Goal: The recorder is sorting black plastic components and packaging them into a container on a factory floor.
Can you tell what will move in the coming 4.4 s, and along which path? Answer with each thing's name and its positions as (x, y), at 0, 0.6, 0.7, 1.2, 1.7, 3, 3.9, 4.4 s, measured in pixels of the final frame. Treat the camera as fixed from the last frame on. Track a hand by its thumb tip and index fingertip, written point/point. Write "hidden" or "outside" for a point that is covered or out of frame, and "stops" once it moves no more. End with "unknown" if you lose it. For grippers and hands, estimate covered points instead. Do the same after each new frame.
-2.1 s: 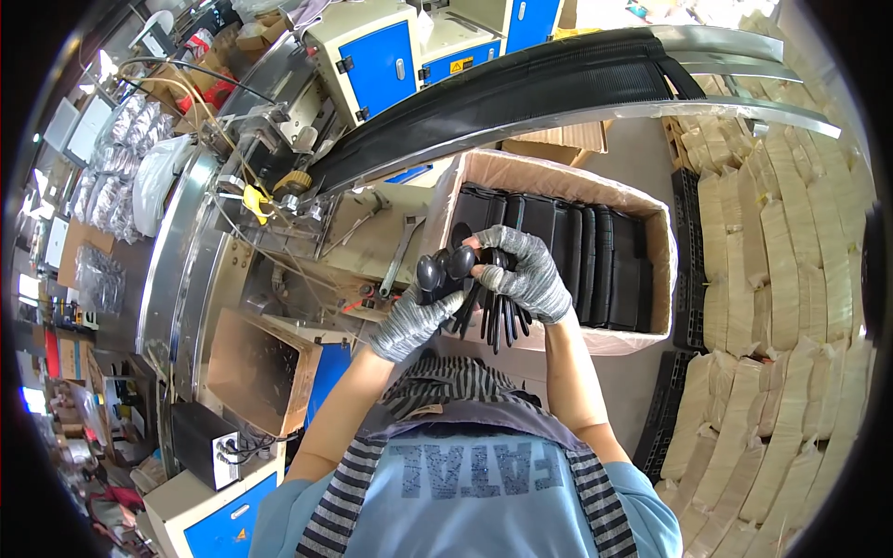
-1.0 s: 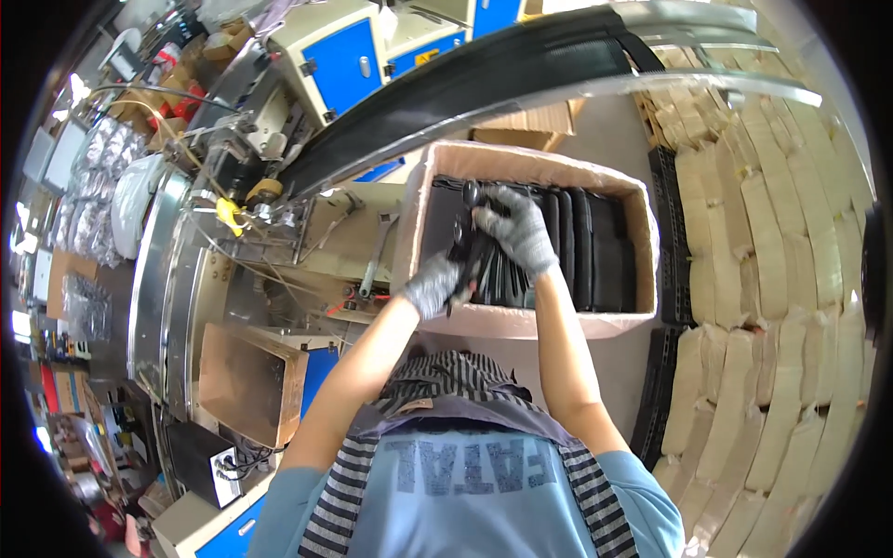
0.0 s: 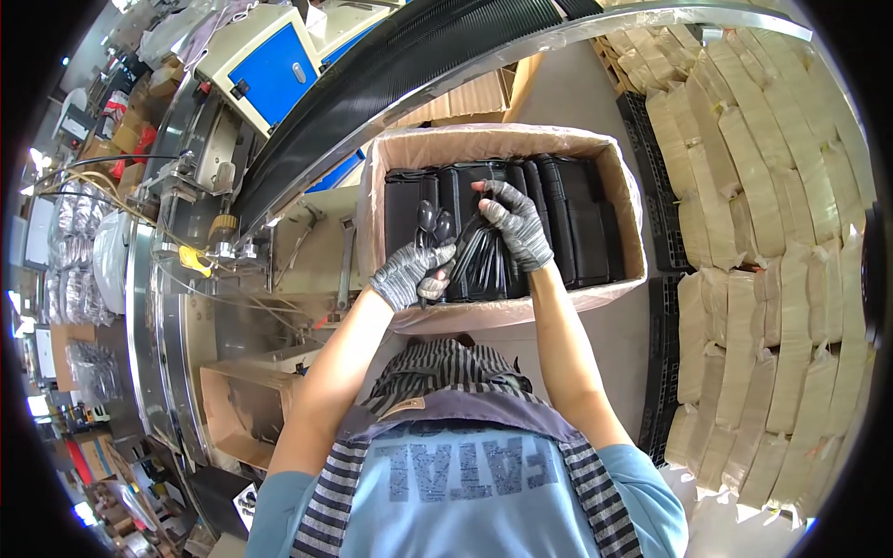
bunch of black plastic spoons: (479, 251) (459, 267) (462, 268) (458, 264) (464, 262) (558, 318) (459, 345) (444, 361)
left hand: (454, 248)/(464, 249) (449, 280)/(452, 273) (442, 279)/(450, 271) (438, 262)/(441, 239) (455, 283)/(465, 270) (486, 261)/(478, 245) (464, 368)/(465, 348) (459, 388)/(469, 362)
right hand: (482, 205)/(478, 190) (441, 264)/(445, 224) (446, 260)/(447, 219) (436, 238)/(443, 215) (446, 243)/(448, 215) (572, 295)/(578, 281) (456, 360)/(457, 321) (449, 379)/(462, 331)

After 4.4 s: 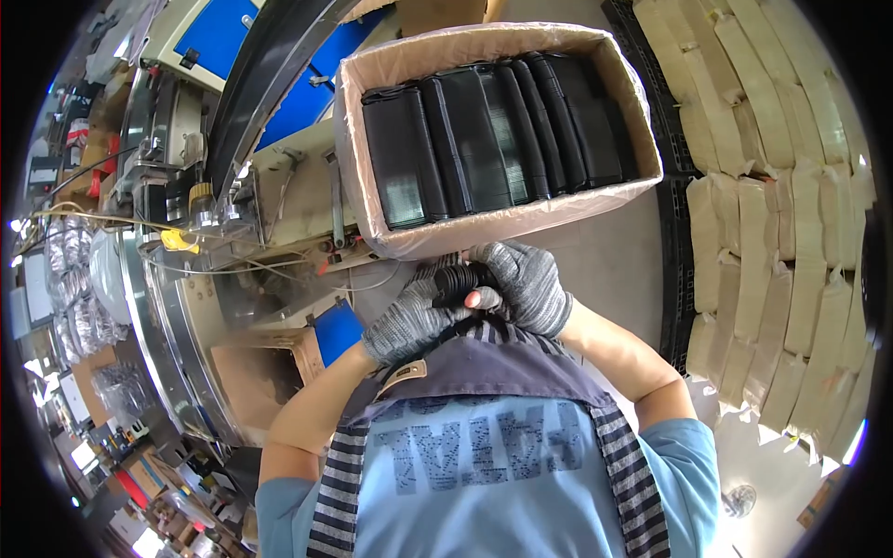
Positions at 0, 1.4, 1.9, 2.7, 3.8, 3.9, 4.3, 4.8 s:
bunch of black plastic spoons: (456, 285) (432, 299) (417, 259) (430, 299) outside outside hidden hidden
left hand: (477, 313)/(484, 281) (436, 282)/(443, 253) (445, 287)/(441, 250) (413, 267)/(440, 242) outside outside unknown
right hand: (465, 304)/(471, 246) (456, 303)/(447, 263) (443, 297)/(437, 235) (412, 276)/(420, 246) outside outside unknown

